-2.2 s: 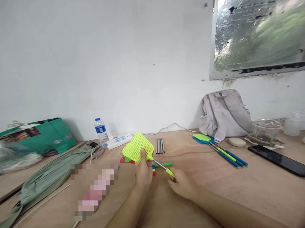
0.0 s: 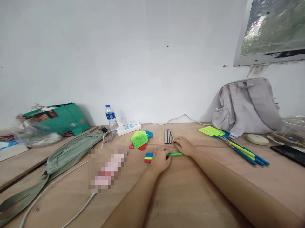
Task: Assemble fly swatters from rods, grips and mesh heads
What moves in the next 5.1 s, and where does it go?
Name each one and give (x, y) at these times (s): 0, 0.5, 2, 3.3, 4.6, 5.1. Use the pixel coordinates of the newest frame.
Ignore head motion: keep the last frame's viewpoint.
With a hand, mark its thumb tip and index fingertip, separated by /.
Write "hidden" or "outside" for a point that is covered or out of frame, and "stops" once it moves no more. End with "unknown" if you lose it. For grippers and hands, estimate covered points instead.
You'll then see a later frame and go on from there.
green handle grip: (174, 155) (175, 147) (176, 155) (177, 151) (174, 151) (169, 145)
telescopic metal rod: (172, 136) (178, 138) (179, 128) (186, 142) (183, 142) (181, 139)
left hand: (170, 157)/(173, 154) (174, 154)/(175, 149) (175, 163)/(174, 161) (177, 155)/(178, 153) (172, 154)/(172, 152) (159, 146)/(159, 141)
right hand: (177, 145)/(172, 143) (181, 144)/(183, 144) (175, 146)/(175, 142) (192, 125)/(197, 134) (185, 132)/(189, 137) (175, 139)/(175, 143)

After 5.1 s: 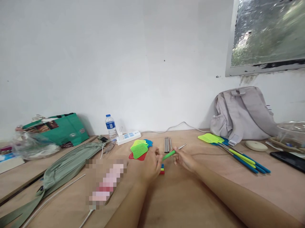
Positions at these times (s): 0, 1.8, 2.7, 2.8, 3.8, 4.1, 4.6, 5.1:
green handle grip: (169, 155) (198, 160) (201, 158) (201, 158) (201, 161) stops
telescopic metal rod: (181, 148) (197, 149) (184, 155) (184, 157) (185, 160) stops
green mesh swatter head: (139, 149) (140, 147) (161, 158) (162, 158) (163, 160) stops
left hand: (159, 155)/(159, 150) (139, 152)/(137, 147) (156, 150)/(154, 148) (156, 151)/(155, 148) (162, 154)/(157, 151) stops
right hand: (175, 148)/(176, 151) (195, 158)/(195, 156) (200, 162)/(195, 157) (200, 163)/(194, 158) (201, 165)/(195, 161) stops

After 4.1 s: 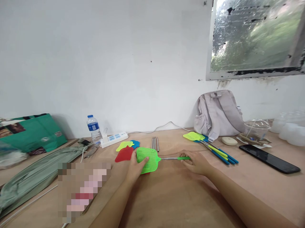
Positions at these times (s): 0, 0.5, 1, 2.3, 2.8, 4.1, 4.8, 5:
green handle grip: (184, 158) (184, 159) (185, 159) (186, 163) (185, 164) (177, 160) (180, 155) (173, 161)
telescopic metal rod: (170, 158) (170, 161) (170, 160) (171, 162) (170, 163) (167, 161) (163, 153) (154, 158)
green mesh swatter head: (148, 160) (149, 161) (148, 160) (149, 159) (149, 160) (138, 162) (125, 148) (118, 152)
left hand: (148, 156)/(142, 152) (149, 157)/(143, 152) (148, 157)/(142, 152) (151, 160)/(141, 149) (152, 161)/(139, 147) (157, 163)/(164, 161) (147, 154)/(149, 151) (159, 162)/(163, 158)
right hand: (184, 162)/(179, 159) (185, 163)/(180, 159) (185, 163)/(180, 160) (181, 163)/(179, 164) (178, 164)/(178, 166) (174, 163)/(171, 161) (179, 157)/(177, 157) (171, 163)/(168, 161)

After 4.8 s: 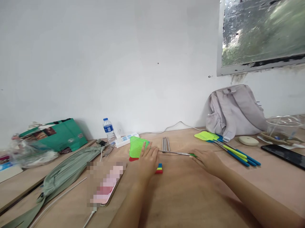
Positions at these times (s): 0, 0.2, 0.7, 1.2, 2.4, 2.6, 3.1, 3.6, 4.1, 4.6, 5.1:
green handle grip: (193, 155) (185, 161) (183, 162) hidden hidden (197, 154) (188, 161) hidden hidden hidden hidden
telescopic metal rod: (174, 153) (166, 158) (163, 161) (163, 159) (164, 156) (163, 153) (149, 160) (147, 156) (146, 154) (148, 153) (151, 152)
green mesh swatter head: (138, 148) (132, 152) (123, 161) (122, 159) (111, 162) (113, 153) (96, 160) (88, 155) (83, 156) stops
left hand: (159, 154)/(161, 151) (171, 162)/(175, 158) (170, 164)/(166, 163) (161, 160)/(166, 160) (153, 158)/(153, 159) (156, 156)/(158, 151) (169, 164)/(172, 158) (159, 160)/(164, 156) (153, 156)/(158, 154) (151, 156)/(157, 154) (147, 155)/(153, 152)
right hand: (191, 157)/(190, 157) (184, 163)/(181, 161) (183, 164)/(179, 161) (183, 162)/(179, 160) (197, 155)/(194, 155) (196, 155)/(194, 154) (184, 163)/(180, 161) (187, 160)/(184, 157) (194, 155)/(193, 154) (197, 155)/(195, 153) (205, 153)/(203, 152)

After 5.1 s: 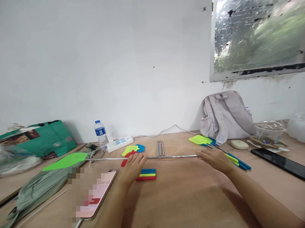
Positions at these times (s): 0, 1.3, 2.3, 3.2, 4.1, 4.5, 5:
green handle grip: hidden hidden (224, 155) (219, 157) (198, 172) (192, 182) (183, 174)
telescopic metal rod: (144, 157) (151, 160) (163, 151) (167, 157) (165, 165) (168, 171) (163, 159)
green mesh swatter head: (67, 161) (74, 159) (94, 150) (105, 158) (120, 156) (132, 154) (131, 132)
left hand: (139, 160)/(146, 157) (139, 162)/(145, 159) (83, 159)/(89, 152) (101, 159)/(104, 152) unknown
right hand: (199, 157)/(197, 156) (210, 162)/(205, 159) (217, 156)/(217, 152) (212, 160)/(215, 156) (200, 175)/(196, 172) (194, 184)/(190, 181) (180, 176)/(182, 173)

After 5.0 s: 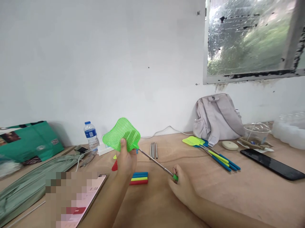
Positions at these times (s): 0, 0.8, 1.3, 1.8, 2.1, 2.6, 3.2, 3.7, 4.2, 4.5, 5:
green handle grip: (176, 178) (175, 173) (168, 176) (168, 177) (169, 176) (169, 175) (168, 175) (224, 151) (227, 158) (230, 163) (230, 163)
telescopic metal rod: (156, 162) (164, 149) (151, 159) (152, 170) (158, 169) (160, 171) (156, 167) (211, 144) (212, 149) (213, 152) (213, 152)
green mesh swatter head: (122, 135) (145, 113) (122, 133) (120, 159) (132, 157) (138, 161) (134, 153) (196, 135) (197, 139) (197, 142) (197, 142)
left hand: (122, 139)/(124, 133) (146, 116)/(148, 115) (120, 138)/(122, 137) (121, 162)/(125, 159) (134, 162)/(140, 163) (142, 163)/(147, 164) (139, 157)/(140, 158) (130, 163)/(131, 166) (127, 161)/(131, 166) (130, 164)/(133, 169) (132, 166)/(135, 171)
right hand: (173, 180)/(174, 177) (170, 174)/(173, 170) (165, 179)/(169, 174) (167, 181)/(168, 176) (167, 178)/(168, 175) (168, 176)/(168, 173) (168, 177)/(164, 172) (214, 150)/(213, 150) unknown

